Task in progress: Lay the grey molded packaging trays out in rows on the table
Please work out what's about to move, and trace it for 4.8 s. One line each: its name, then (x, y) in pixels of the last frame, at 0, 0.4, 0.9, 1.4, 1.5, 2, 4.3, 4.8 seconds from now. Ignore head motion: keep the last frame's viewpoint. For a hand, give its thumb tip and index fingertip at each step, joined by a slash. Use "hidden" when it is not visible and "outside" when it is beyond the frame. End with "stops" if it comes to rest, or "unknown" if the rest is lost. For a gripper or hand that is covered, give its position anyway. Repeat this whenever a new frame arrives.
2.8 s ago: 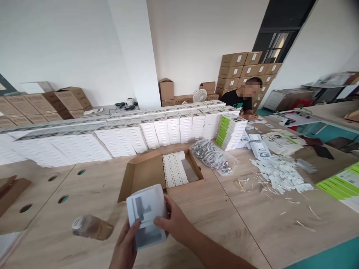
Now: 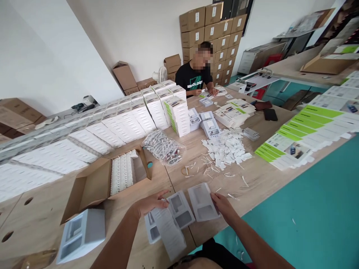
stack of grey trays: (169, 232) (200, 218) (190, 237) (195, 225) (199, 225) (211, 189) (160, 214) (224, 189)
grey molded tray: hidden hidden hidden hidden hidden hidden (267, 179) (270, 165)
left hand: (167, 206)/(170, 191) (195, 201)/(191, 183) (186, 204)/(187, 197) (191, 213)/(192, 203) (201, 218)/(200, 206) (213, 184)/(209, 183) (154, 214)/(153, 206) (233, 184)/(213, 179)
right hand: (211, 195)/(210, 196) (203, 209)/(202, 215) (224, 191)/(223, 190) (197, 227)/(197, 229) (199, 227)/(199, 226) (254, 175)/(255, 180) (274, 171)/(269, 172) (235, 192)/(229, 195)

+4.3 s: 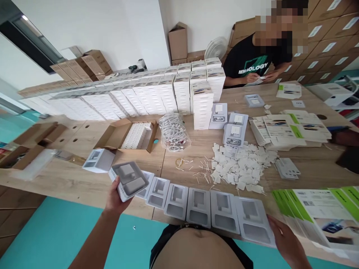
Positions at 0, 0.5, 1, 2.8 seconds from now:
stack of grey trays: (128, 180) (185, 197) (144, 192) (90, 195)
grey molded tray: hidden hidden (207, 192) (100, 189)
left hand: (122, 178)/(128, 172) (196, 200)/(187, 183) (146, 188)/(148, 181) (86, 194)/(98, 187)
right hand: (271, 220)/(267, 217) (189, 208)/(185, 205) (219, 200)/(220, 195) unknown

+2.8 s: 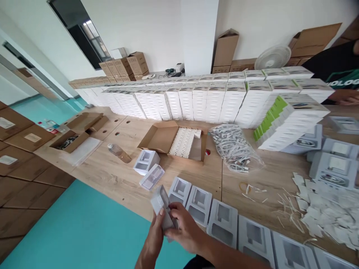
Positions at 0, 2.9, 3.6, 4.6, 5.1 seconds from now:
stack of grey trays: (163, 208) hidden outside outside (302, 247)
grey molded tray: (223, 223) (223, 223) (254, 239) (202, 216) (202, 216)
grey molded tray: (179, 193) (175, 207) (166, 204) stops
left hand: (164, 208)/(166, 197) (187, 206)/(179, 193) (280, 261)/(286, 239) outside/(323, 244) (321, 253)/(290, 225)

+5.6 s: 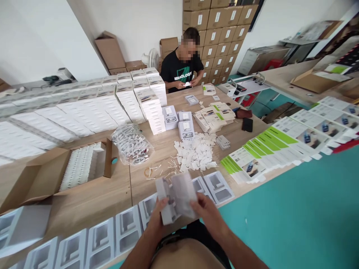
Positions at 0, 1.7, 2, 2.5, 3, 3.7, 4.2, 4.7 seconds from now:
large stack of grey trays: (20, 230) (20, 230) (20, 230) (20, 230) (10, 233) outside (3, 238) (3, 238)
stack of grey trays: (167, 200) (91, 246) hidden hidden hidden hidden hidden hidden
small stack of grey trays: hidden hidden hidden hidden hidden outside (10, 231) (76, 202)
left hand: (167, 199)/(170, 194) (80, 251)/(84, 229) (69, 220)/(49, 221) (3, 250)/outside outside outside (2, 247)/(18, 230) (67, 217)/(74, 205)
right hand: (195, 199)/(194, 202) (85, 247)/(90, 245) (84, 209)/(90, 208) (85, 214)/(92, 204) outside/(5, 244) outside (90, 198)/(99, 196) unknown

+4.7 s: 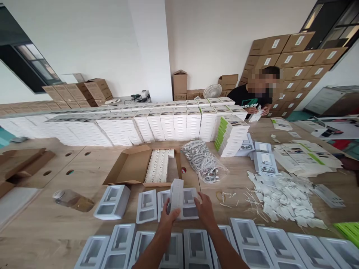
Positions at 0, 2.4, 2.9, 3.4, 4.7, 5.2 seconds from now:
small stack of grey trays: (177, 196) (200, 185) (219, 194) (198, 188) (131, 214) (114, 200)
left hand: (177, 208)/(170, 197) (203, 195)/(202, 193) (220, 202)/(207, 194) (199, 196)/(200, 195) (131, 230)/(131, 219) (114, 219)/(107, 198)

